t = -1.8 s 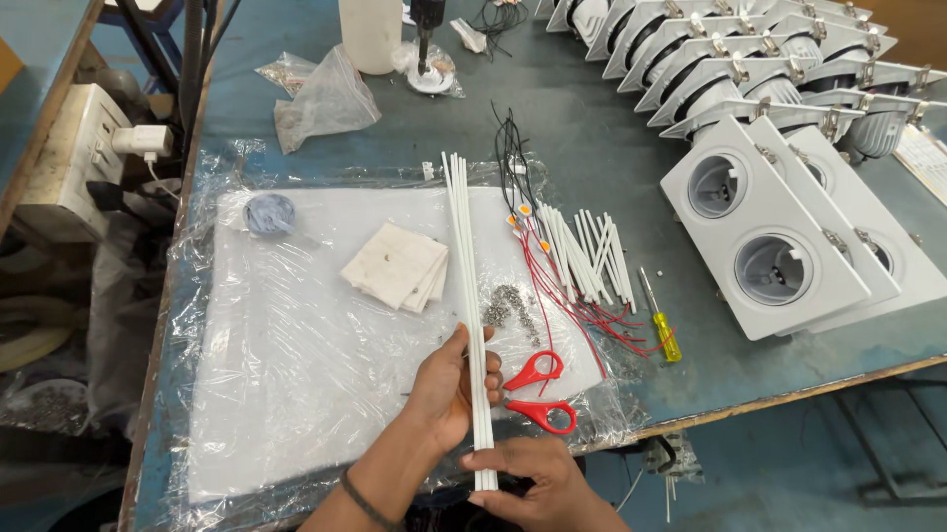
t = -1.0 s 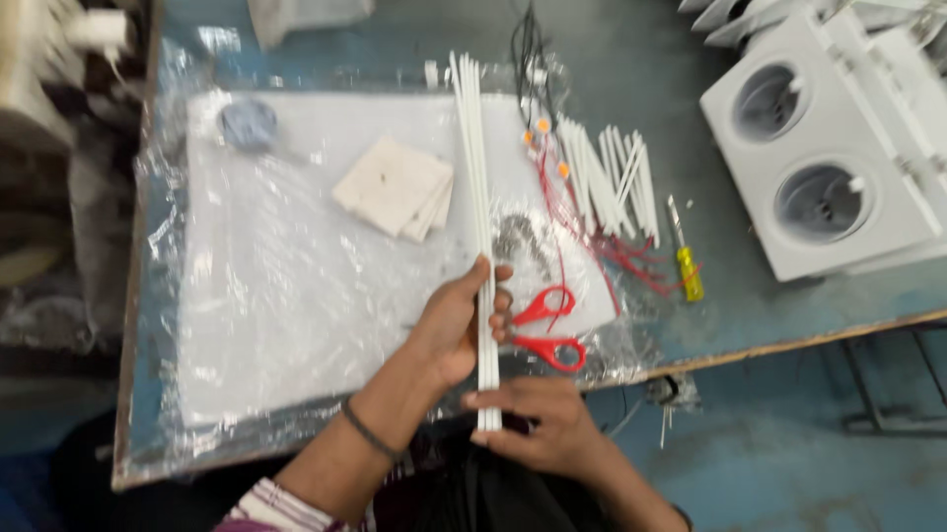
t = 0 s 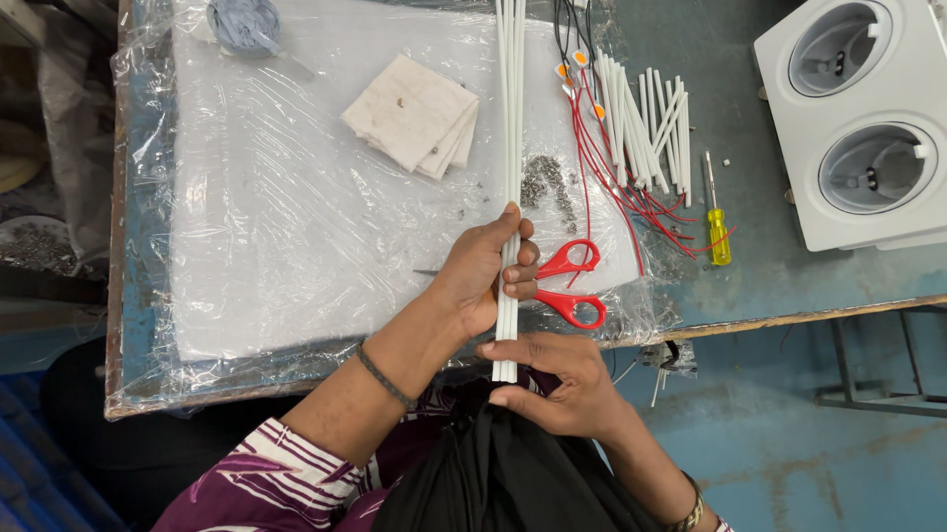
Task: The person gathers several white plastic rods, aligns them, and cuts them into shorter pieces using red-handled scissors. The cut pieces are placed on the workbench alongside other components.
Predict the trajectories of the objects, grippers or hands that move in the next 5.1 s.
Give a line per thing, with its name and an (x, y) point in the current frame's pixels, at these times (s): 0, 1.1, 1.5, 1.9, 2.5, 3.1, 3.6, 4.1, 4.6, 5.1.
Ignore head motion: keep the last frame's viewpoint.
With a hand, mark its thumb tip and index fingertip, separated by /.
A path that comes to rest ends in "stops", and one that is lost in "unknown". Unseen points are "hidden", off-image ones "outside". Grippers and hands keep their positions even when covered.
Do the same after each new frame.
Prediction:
bundle of long white plastic rods: (511, 174) (478, 152) (438, 103) (394, 230) (376, 293) (383, 299) (265, 160) (267, 136) (331, 126) (353, 130)
red-handled scissors: (525, 285) (528, 283) (568, 261) (564, 338) (423, 388) (416, 390) (468, 363) (497, 262) (479, 281) (479, 281)
left hand: (512, 205)/(524, 233) (469, 188)/(479, 221) (401, 238)/(414, 279) (366, 306)/(372, 346) (341, 340)/(339, 388) (336, 358)/(335, 398) (252, 214)/(272, 247) (257, 120)/(274, 140) (331, 129)/(349, 147) (352, 120)/(374, 137)
right hand: (491, 396)/(488, 348) (578, 309)/(570, 252) (622, 286)/(618, 239) (573, 389)/(584, 378) (456, 438)/(480, 436) (445, 443)/(471, 439) (487, 421)/(482, 393) (551, 268)/(556, 253) (441, 330)/(421, 267) (414, 326)/(398, 281)

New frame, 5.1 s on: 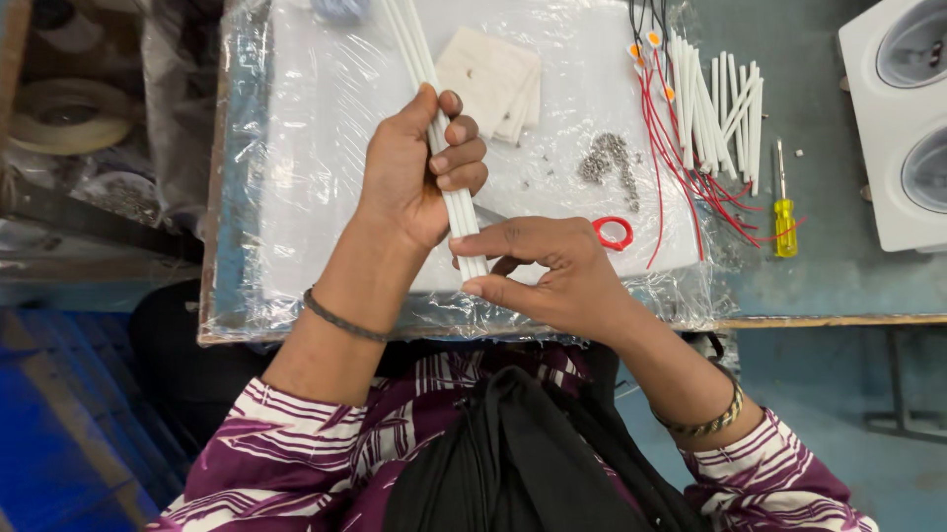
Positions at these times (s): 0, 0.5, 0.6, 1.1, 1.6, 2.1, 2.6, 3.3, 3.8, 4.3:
bundle of long white plastic rods: (431, 96) (446, 113) (395, 94) (317, 153) (433, 175) (469, 278) (457, 299) (462, 281) (474, 260) (468, 246)
red-handled scissors: (559, 236) (559, 236) (550, 238) (557, 245) (693, 276) (513, 355) (480, 360) (468, 361) (462, 367) (453, 374)
left hand: (424, 90)/(445, 107) (430, 80)/(454, 116) (394, 100)/(420, 142) (312, 176)/(353, 225) (423, 185)/(429, 229) (451, 316)/(442, 353) (438, 337)/(423, 380) (419, 344)/(403, 380) (403, 347)/(382, 384) (391, 344)/(371, 385)
right hand: (474, 289)/(462, 244) (548, 276)/(550, 227) (592, 264)/(596, 227) (623, 282)/(629, 237) (669, 360)/(663, 334) (565, 415)/(555, 398) (512, 434)/(531, 407) (492, 441)/(507, 417) (478, 451)/(507, 424) (469, 455)/(505, 429)

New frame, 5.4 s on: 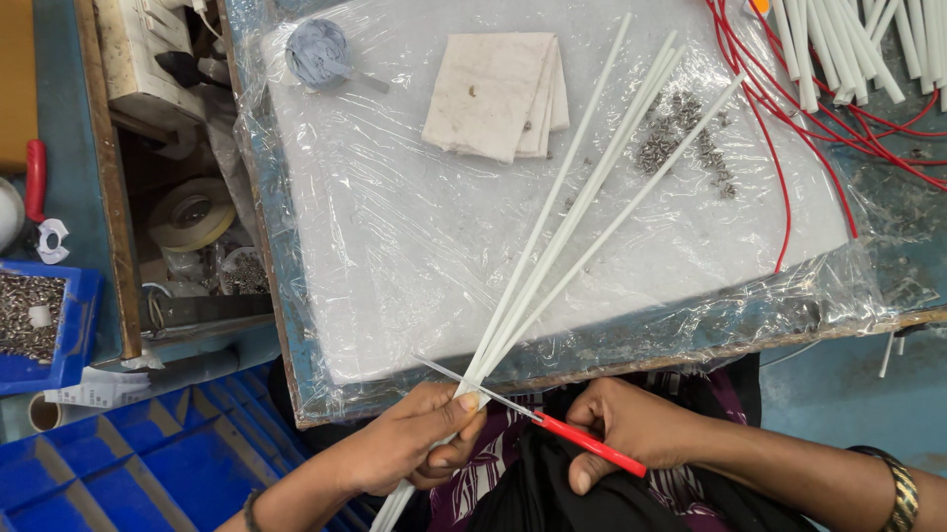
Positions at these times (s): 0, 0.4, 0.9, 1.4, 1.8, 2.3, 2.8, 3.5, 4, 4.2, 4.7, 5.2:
bundle of long white plastic rods: (513, 307) (529, 306) (526, 304) (521, 307) (573, 242) (573, 242) (573, 242) (573, 242) (555, 191) (549, 164) (530, 160) (763, 64)
red-handled scissors: (534, 417) (530, 417) (535, 417) (537, 419) (538, 415) (851, 282) (885, 266) (924, 253) outside outside (656, 197) (619, 245)
bunch of short white rod pieces: hidden hidden hidden hidden (433, 464) (581, 160) (738, 22) hidden hidden hidden hidden hidden
left hand: (472, 396)/(454, 442) (482, 402)/(463, 450) (480, 399)/(459, 446) (481, 395)/(455, 447) (485, 402)/(470, 445) (599, 58)/(617, 104) outside (548, 49)/(508, 86) (537, 226)/(522, 211) (497, 198)/(496, 163) (583, 195)/(619, 150) (653, 213)/(669, 187)
right hand: (573, 493)/(613, 451) (574, 502)/(592, 460) (572, 492)/(611, 449) (580, 496)/(607, 456) (585, 488)/(585, 457) (855, 378)/(712, 311) (886, 350)/(771, 281) (890, 329)/(788, 275) (868, 334)/(786, 280) (802, 330)/(783, 268) (737, 188)/(739, 176) (629, 195)/(614, 140)

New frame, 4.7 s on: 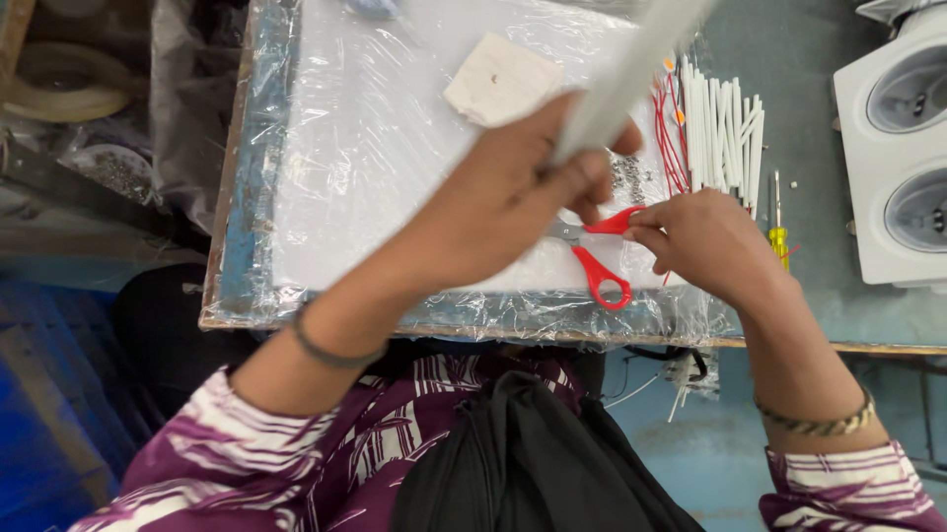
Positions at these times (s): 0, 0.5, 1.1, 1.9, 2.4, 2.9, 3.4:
bundle of long white plastic rods: (614, 96) (726, 111) (739, 85) (843, 120) outside (941, 279) (825, 198)
left hand: (600, 157)/(624, 141) (604, 214)/(616, 202) (569, 234)/(553, 232) (621, 248)/(630, 232) (771, 312)/(789, 295) (739, 306)/(753, 293) (749, 279)/(742, 303)
right hand: (634, 237)/(634, 232) (607, 185)/(607, 144) (598, 193)/(597, 136) (634, 216)/(626, 188) (818, 283)/(828, 264) (788, 286)/(776, 263) (784, 213)/(754, 206)

